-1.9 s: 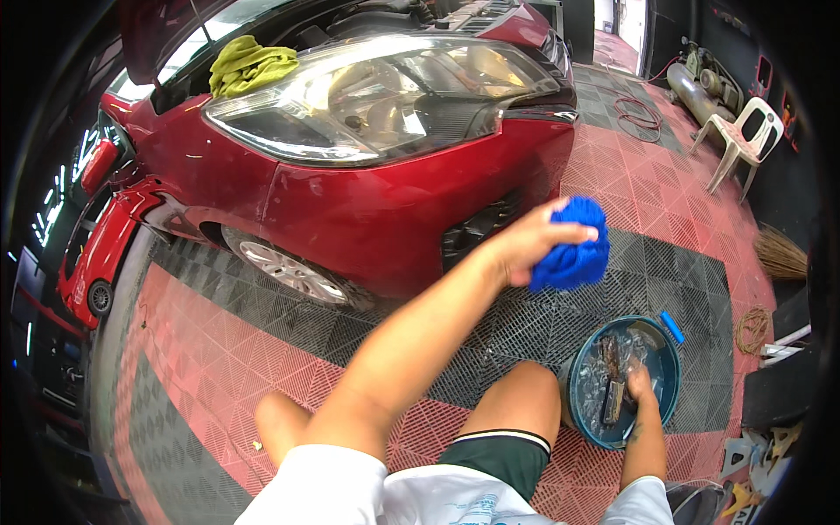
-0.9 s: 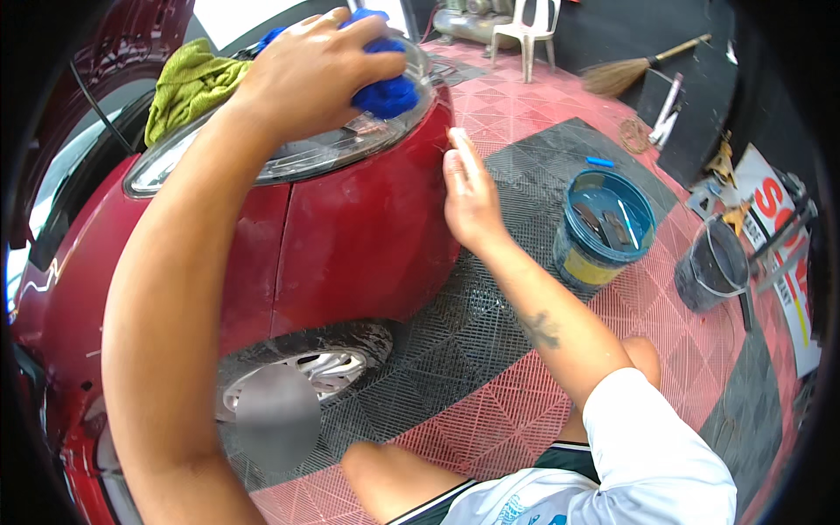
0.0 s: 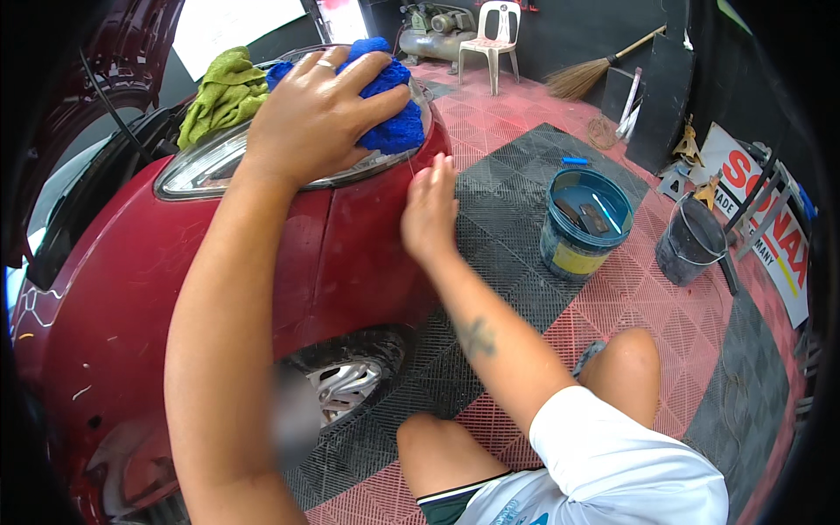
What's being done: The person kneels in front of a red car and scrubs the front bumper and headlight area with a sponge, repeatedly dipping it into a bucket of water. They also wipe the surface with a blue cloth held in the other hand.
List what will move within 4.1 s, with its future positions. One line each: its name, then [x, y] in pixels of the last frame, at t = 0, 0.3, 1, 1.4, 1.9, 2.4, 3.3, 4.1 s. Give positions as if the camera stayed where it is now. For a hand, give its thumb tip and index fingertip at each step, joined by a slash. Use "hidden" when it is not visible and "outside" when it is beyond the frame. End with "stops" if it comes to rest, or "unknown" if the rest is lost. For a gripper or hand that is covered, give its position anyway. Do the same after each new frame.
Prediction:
blue microfiber cloth: [378, 102] [382, 101] [381, 99] [380, 99] [373, 104] [339, 122] [305, 148] [311, 147]
dark gray sanding sponge: hidden hidden [468, 150] [663, 255] [591, 217] [435, 164] [428, 140] [438, 103]
left hand: [360, 141]/[408, 90] [361, 140]/[405, 89] [366, 136]/[409, 85] [362, 135]/[404, 88] [354, 137]/[398, 99] [321, 161]/[362, 114] [292, 165]/[329, 147] [292, 161]/[332, 148]
right hand: [413, 179]/[438, 158] [404, 178]/[430, 158] [478, 132]/[470, 135] [665, 230]/[662, 230] [601, 198]/[590, 193] [420, 193]/[421, 162] [433, 152]/[425, 133] [433, 109]/[429, 104]

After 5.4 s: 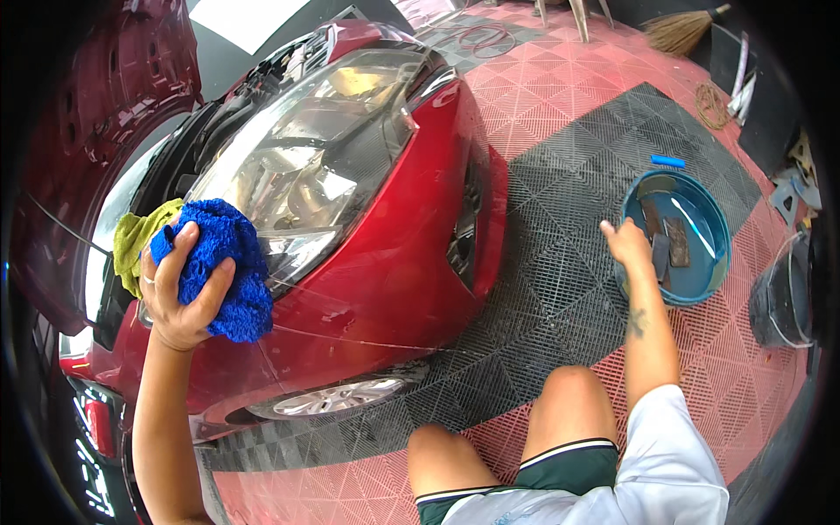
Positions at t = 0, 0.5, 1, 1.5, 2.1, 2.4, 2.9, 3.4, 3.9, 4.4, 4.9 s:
blue microfiber cloth: [220, 265] [227, 249] [226, 242] [620, 268] [654, 323] [653, 327] [676, 288] [234, 318] [211, 322] [206, 325] [210, 315]
teal water bucket: [675, 240] [673, 257] [665, 285] stops
left hand: [224, 273]/[228, 261] [247, 276]/[231, 236] [242, 269]/[229, 227] [610, 280]/[636, 268] [647, 346]/[641, 318] [642, 343]/[639, 323] [651, 299]/[669, 268] [230, 320]/[225, 298] [217, 328]/[203, 323] [217, 326]/[196, 323] [210, 313]/[190, 313]
right hand: [616, 224]/[632, 225] [649, 307]/[647, 289] [672, 364]/[665, 343] [677, 286]/[671, 266] [666, 306]/[664, 302] [672, 312]/[670, 308] [676, 295]/[674, 291] [692, 272]/[698, 251] [389, 227]/[439, 175] [336, 279]/[381, 236] [300, 332]/[303, 299]

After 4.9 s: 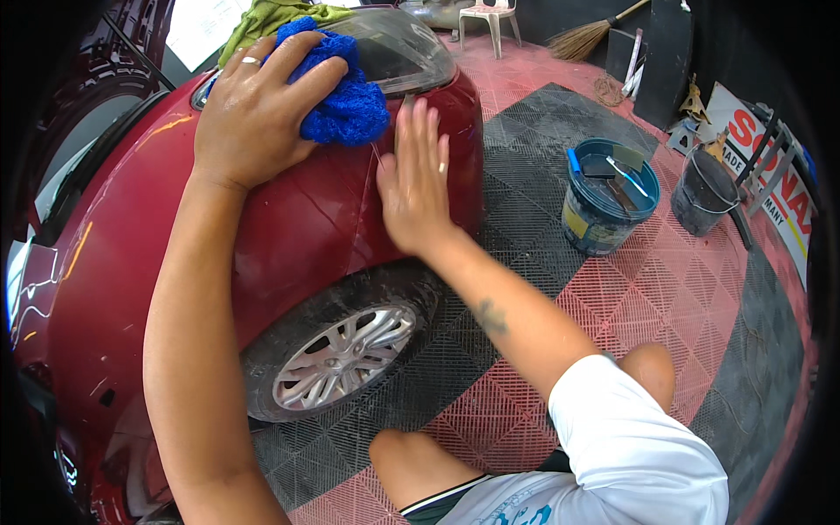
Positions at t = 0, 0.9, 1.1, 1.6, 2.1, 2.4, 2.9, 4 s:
dark gray sanding sponge: [409, 115] [371, 217] [377, 154] [380, 215] [379, 181] [378, 160] [378, 127] [360, 256]
left hand: [305, 113]/[333, 66] [319, 102]/[330, 63] [320, 102]/[330, 63] [310, 100]/[328, 60] [300, 99]/[336, 49] [300, 104]/[335, 51] [290, 112]/[324, 62] [309, 102]/[328, 64]
right hand: [371, 185]/[402, 127] [346, 256]/[369, 194] [345, 204]/[380, 144] [354, 246]/[378, 184] [351, 177]/[388, 115] [419, 107]/[452, 89] [362, 153]/[404, 108] [336, 293]/[358, 234]

